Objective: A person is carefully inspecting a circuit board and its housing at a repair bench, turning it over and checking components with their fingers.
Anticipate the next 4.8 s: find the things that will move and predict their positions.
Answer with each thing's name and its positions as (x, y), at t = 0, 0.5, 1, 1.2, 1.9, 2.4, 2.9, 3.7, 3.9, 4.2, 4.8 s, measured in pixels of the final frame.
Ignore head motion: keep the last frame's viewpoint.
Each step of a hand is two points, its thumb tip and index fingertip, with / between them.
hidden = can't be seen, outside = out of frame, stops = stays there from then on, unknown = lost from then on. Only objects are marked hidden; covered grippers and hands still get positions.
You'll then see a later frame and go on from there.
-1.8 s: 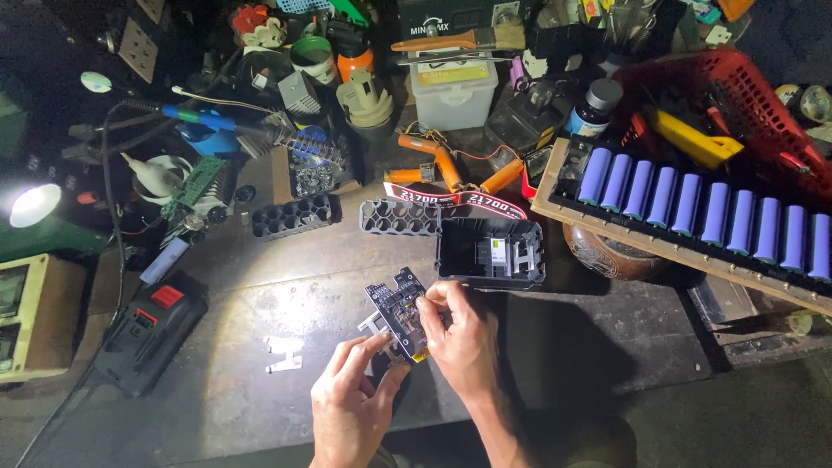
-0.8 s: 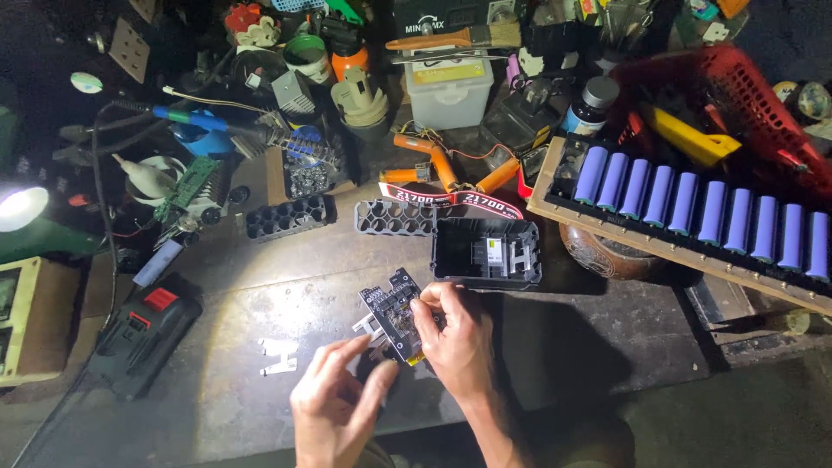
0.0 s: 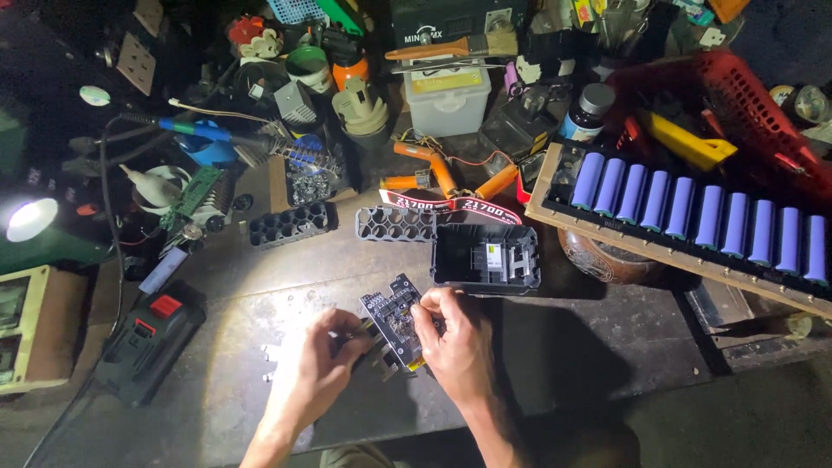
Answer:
left hand: (361, 343)/(362, 335) (355, 328)/(354, 336) (355, 329)/(363, 330) (355, 328)/(363, 329) (352, 332)/(364, 337) (354, 331)/(365, 337) (359, 324)/(367, 330) (360, 324)/(372, 317) (361, 325)/(372, 319) (366, 330)/(365, 312) (381, 349)/(364, 320)

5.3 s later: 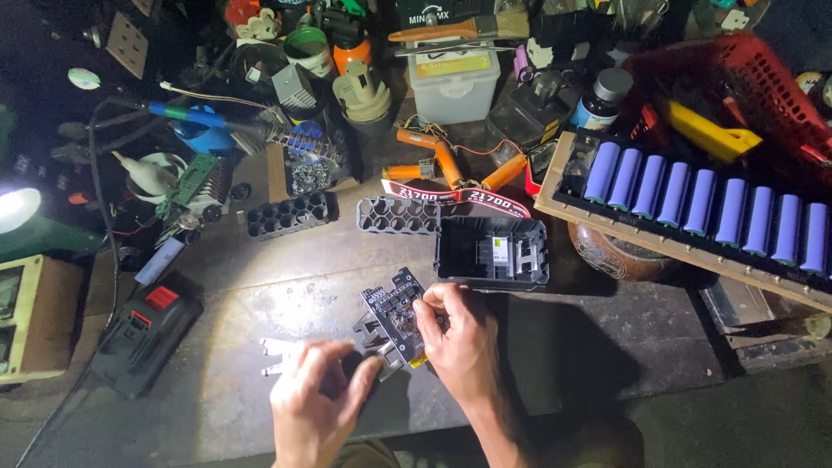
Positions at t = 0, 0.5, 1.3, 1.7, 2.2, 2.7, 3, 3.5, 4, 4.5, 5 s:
H-shaped nickel strip: (387, 361) (385, 361) (404, 398) (410, 410) (409, 423) (409, 423) (409, 423) (398, 421) (398, 418) (389, 364) (390, 361)
left hand: (378, 364)/(354, 346) (392, 385)/(378, 360) (404, 413)/(380, 363) (417, 418)/(400, 382) (428, 444)/(399, 392) (391, 417)/(387, 385) (440, 431)/(386, 397) (394, 438)/(395, 405) (391, 446)/(386, 411) (399, 384)/(386, 353) (405, 379)/(389, 347)

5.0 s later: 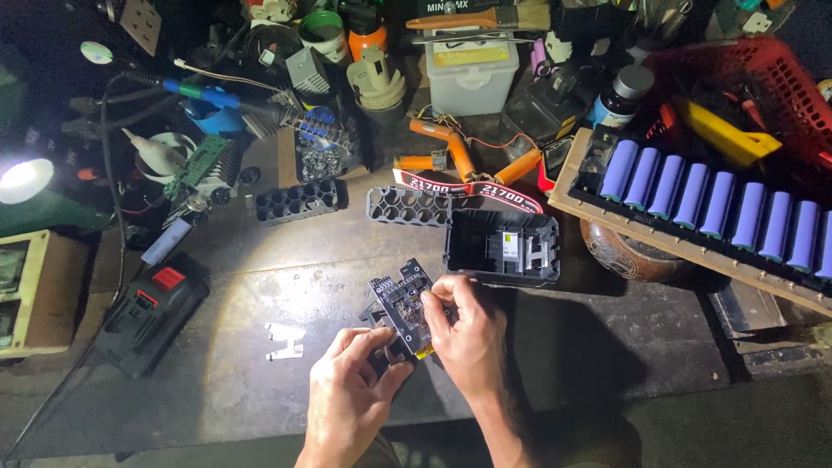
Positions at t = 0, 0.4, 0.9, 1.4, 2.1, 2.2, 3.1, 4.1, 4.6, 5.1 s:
left hand: (410, 369)/(395, 337) (410, 367)/(393, 334) (412, 365)/(394, 331) (410, 364)/(394, 330) (364, 342)/(352, 303) (364, 342)/(353, 304) (370, 333)/(361, 303) (384, 329)/(374, 309) stops

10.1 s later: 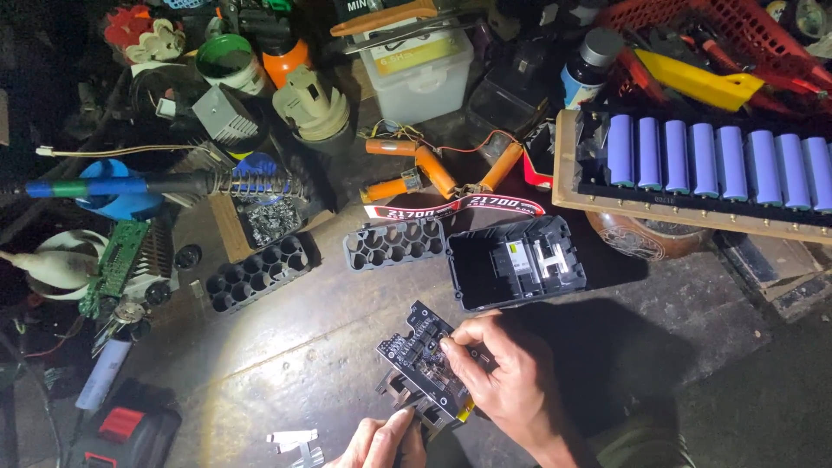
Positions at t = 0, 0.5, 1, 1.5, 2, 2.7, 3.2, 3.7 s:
black circuit board: (428, 360) (428, 360) (429, 360) (429, 359) (430, 358) (403, 352) (436, 295) (449, 349)
H-shaped nickel strip: (430, 416) (429, 415) (430, 415) (429, 413) (427, 413) (430, 392) stops
right hand: (446, 350)/(452, 352) (446, 347)/(455, 352) (447, 344)/(458, 353) (449, 343)/(461, 349) (450, 342)/(461, 348) (433, 328)/(439, 327) (497, 140)/(491, 140) (486, 335)/(502, 329)

